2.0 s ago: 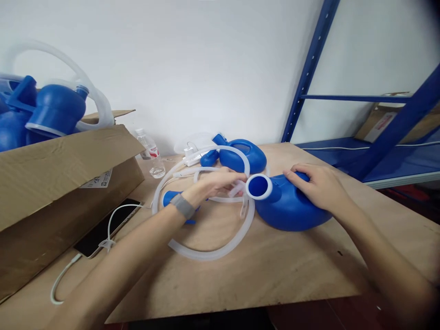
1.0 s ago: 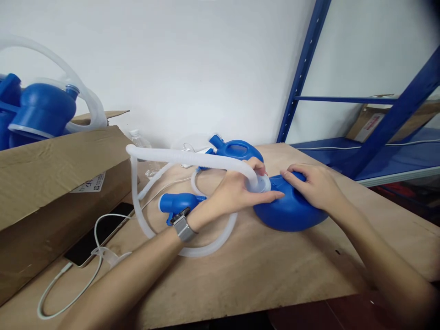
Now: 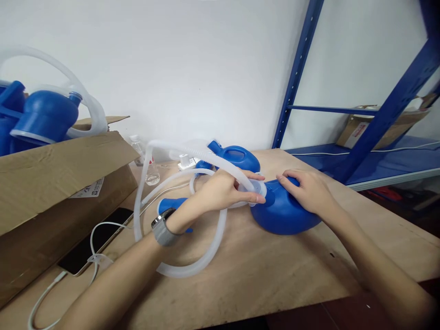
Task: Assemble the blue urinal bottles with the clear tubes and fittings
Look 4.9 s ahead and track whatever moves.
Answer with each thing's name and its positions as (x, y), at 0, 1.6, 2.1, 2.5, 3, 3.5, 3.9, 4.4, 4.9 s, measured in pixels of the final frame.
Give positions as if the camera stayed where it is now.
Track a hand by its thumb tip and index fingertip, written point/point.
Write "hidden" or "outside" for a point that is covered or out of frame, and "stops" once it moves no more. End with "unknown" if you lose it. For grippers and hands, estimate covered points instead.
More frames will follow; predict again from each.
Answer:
blue urinal bottle: (286, 208) hidden (286, 223) (287, 223) (287, 223) (285, 226) (285, 225) (301, 219) (279, 206)
clear corrugated tube with lid: (139, 206) (208, 247) (212, 240) (213, 238) (212, 238) (215, 235) (215, 234) (198, 246) (194, 255)
blue funnel cup with handle: (170, 206) (170, 206) (170, 206) (170, 206) (170, 206) (170, 206) (170, 206) (170, 206) (181, 208)
left hand: (265, 201)/(265, 182) (255, 180)/(241, 166) (258, 182)/(219, 141) (253, 181)/(224, 141) (251, 181)/(232, 140) (251, 180)/(236, 143) (250, 178)/(249, 146) (236, 189)/(238, 152) (176, 223)/(178, 193)

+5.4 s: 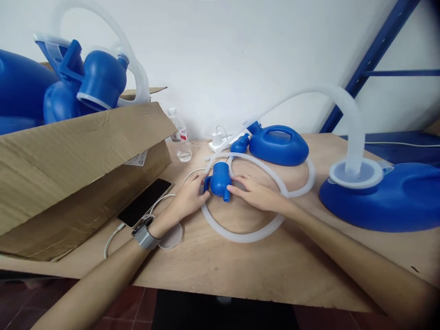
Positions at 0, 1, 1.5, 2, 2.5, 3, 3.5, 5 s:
clear corrugated tube with lid: (230, 237) (246, 239) (251, 263) (257, 247) (259, 250) (260, 249) (259, 249) (261, 246)
blue funnel cup with handle: (220, 181) (217, 191) (213, 184) (209, 177) (204, 170) (209, 172) (214, 183) (212, 186)
left hand: (207, 191)/(211, 173) (207, 202)/(215, 171) (205, 191)/(201, 167) unknown
right hand: (226, 186)/(227, 179) (222, 162)/(221, 156) (233, 157)/(223, 157) (255, 168)/(237, 159) (244, 176)/(233, 164) (243, 173)/(241, 176) (245, 175)/(238, 172) (241, 172)/(234, 172)

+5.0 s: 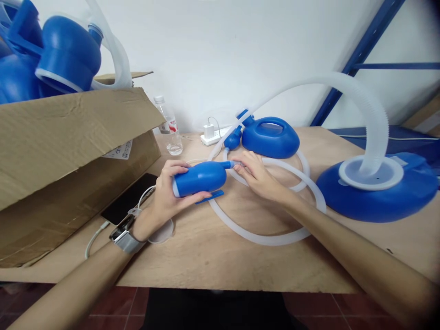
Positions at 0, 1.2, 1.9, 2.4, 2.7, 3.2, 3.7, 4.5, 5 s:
blue funnel cup with handle: (201, 179) (197, 171) (201, 172) (203, 175) (204, 176) (208, 178) (204, 171) (221, 176) (233, 156)
clear cap with strap: (162, 233) (162, 233) (162, 233) (162, 233) (162, 233) (162, 233) (162, 233) (162, 233) (183, 215)
left hand: (209, 196)/(188, 169) (206, 183)/(179, 164) (210, 187)/(185, 166) (211, 189)/(189, 168) (211, 192)/(190, 169) (212, 196)/(197, 173) (208, 181)/(193, 160) (164, 238)/(189, 202) (181, 222)/(197, 203)
right hand: (233, 164)/(226, 165) (234, 156)/(225, 160) (230, 160)/(224, 163) (230, 166)/(228, 166) (228, 167)/(228, 170) (229, 171)/(228, 174) (224, 181)/(229, 190) (221, 190)/(219, 158) (233, 170)/(233, 142)

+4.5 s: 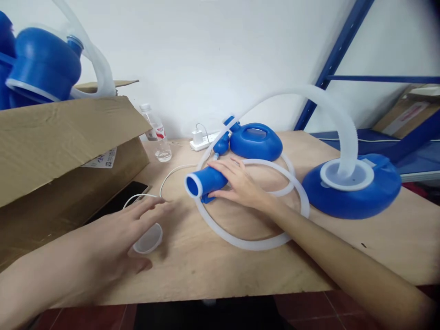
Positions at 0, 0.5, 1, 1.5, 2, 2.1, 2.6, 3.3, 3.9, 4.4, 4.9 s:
blue funnel cup with handle: (207, 182) (218, 162) (220, 161) (218, 176) (219, 174) (219, 174) (216, 176) (217, 179) (219, 170) (217, 170) (215, 171)
clear cap with strap: (147, 238) (167, 224) (169, 165) (197, 174) (199, 167) (199, 167) (196, 171) (196, 174) (202, 162) (200, 163) (198, 164)
left hand: (149, 250)/(175, 209) (165, 231)/(180, 211) (180, 158)/(168, 169) (201, 190)/(205, 156) (189, 179)/(210, 170) (192, 184)/(211, 171) (197, 180)/(198, 156) (201, 187)/(200, 159) (213, 191)/(207, 186) (210, 186)/(205, 193) (204, 184)/(205, 193)
right hand: (208, 196)/(204, 164) (216, 176)/(218, 148) (220, 173)/(222, 148) (216, 181)/(211, 163) (217, 176)/(212, 160) (216, 176)/(213, 160) (214, 180)/(210, 162) (212, 183)/(206, 162) (217, 174)/(214, 153) (214, 178)/(211, 155) (213, 181)/(209, 155)

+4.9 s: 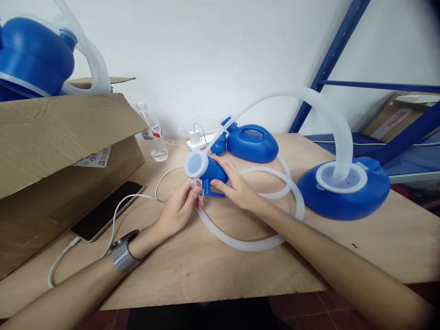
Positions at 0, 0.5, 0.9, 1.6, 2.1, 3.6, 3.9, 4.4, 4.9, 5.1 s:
clear corrugated tube with lid: (235, 244) (235, 244) (235, 244) (235, 244) (235, 244) (233, 244) (235, 248) (238, 226) (291, 159) (291, 138)
blue funnel cup with handle: (212, 171) (211, 175) (211, 176) (210, 176) (209, 176) (187, 167) (167, 150) (145, 146) (151, 146) (184, 160)
clear cap with strap: (195, 164) (194, 170) (194, 173) (194, 173) (194, 174) (170, 167) (147, 143) (127, 142) (138, 149) (176, 173)
left hand: (201, 184)/(202, 193) (205, 188)/(200, 205) (207, 190)/(199, 207) (212, 192)/(207, 200) (210, 194)/(208, 195) (197, 174)/(192, 172) (171, 154)/(171, 163) (150, 153)/(154, 159) (174, 164)/(168, 159) (201, 186)/(196, 173)
right hand: (210, 181)/(207, 155) (199, 201)/(205, 160) (201, 202)/(204, 161) (198, 201)/(204, 162) (202, 203)/(203, 161) (208, 189)/(205, 161) (217, 177)/(215, 163) (266, 261)/(234, 227) (324, 159)/(339, 147) (314, 149)/(324, 139)

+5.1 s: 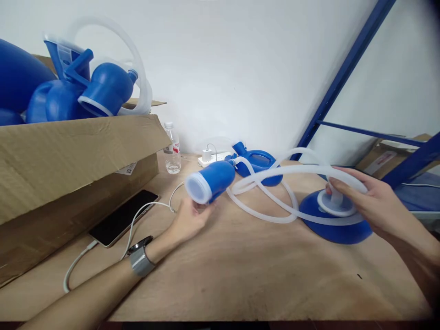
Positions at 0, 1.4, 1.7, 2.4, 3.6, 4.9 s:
clear corrugated tube with lid: (299, 169) (350, 116) (331, 114) (311, 133) (337, 159) (337, 159)
blue funnel cup with handle: (214, 179) (340, 142) (318, 132) (283, 155) (293, 163) (293, 163)
clear cap with strap: (197, 188) (357, 161) (325, 139) hidden hidden (301, 171)
blue urinal bottle with attached tube: (260, 167) (260, 167) (260, 167) (260, 167) (262, 175) (257, 208)
left hand: (220, 202)/(215, 190) (283, 184)/(290, 164) (241, 211)/(241, 203) (228, 221)/(227, 217) (226, 221)/(227, 206) (223, 190)/(222, 175)
right hand: (320, 182)/(326, 173) (334, 159)/(353, 154) (310, 142)/(334, 135) (283, 155)/(303, 145) (247, 157)/(252, 157) (226, 188)/(236, 186)

